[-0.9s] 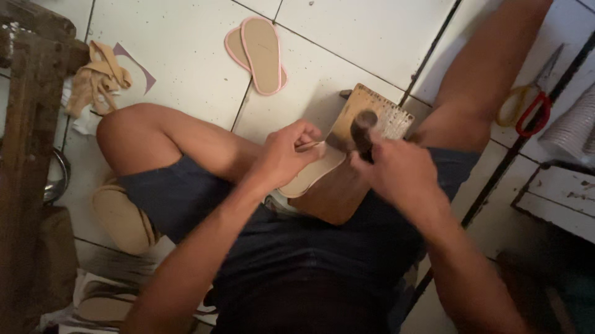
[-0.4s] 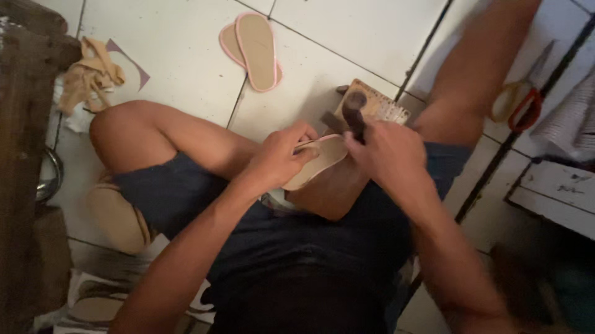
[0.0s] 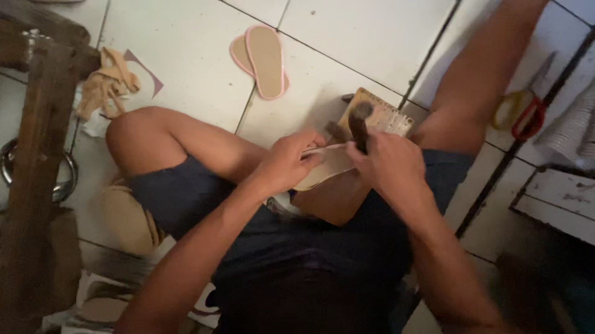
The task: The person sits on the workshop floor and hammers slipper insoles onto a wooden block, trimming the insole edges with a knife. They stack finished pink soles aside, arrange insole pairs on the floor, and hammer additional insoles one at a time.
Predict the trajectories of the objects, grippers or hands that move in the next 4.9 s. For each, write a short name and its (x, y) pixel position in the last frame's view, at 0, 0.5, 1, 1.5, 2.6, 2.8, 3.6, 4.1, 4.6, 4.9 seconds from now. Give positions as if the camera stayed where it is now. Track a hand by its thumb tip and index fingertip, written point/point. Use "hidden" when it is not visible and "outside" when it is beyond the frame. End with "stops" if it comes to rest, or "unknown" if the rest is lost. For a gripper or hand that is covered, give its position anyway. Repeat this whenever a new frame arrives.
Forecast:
tan insole with pink trim: (324, 165) (322, 169) (328, 171) (334, 170) (326, 180) (326, 181) (315, 179) (312, 172) (316, 167) (319, 168)
dark metal hammer: (359, 127) (355, 145) (359, 157) (364, 140) (367, 145) (360, 140) (364, 138) (364, 147) (364, 127) (362, 146)
right hand: (347, 146)/(368, 144) (344, 156)/(365, 159) (347, 164)/(364, 169) (351, 160)/(374, 168) (349, 164)/(372, 167) (347, 155)/(367, 160) (347, 153)/(367, 158) (349, 158)/(371, 158) (354, 144)/(372, 149) (352, 161)/(373, 160)

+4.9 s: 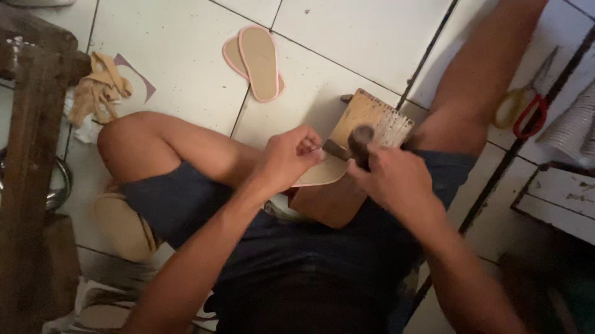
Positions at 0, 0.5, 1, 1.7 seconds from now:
dark metal hammer: (360, 148) (387, 192) (396, 164) (384, 169)
left hand: (320, 158)/(315, 145) (320, 167)/(319, 149) stops
right hand: (350, 164)/(371, 162) (360, 192)/(371, 172) (381, 197)/(382, 188) (375, 182)/(366, 200)

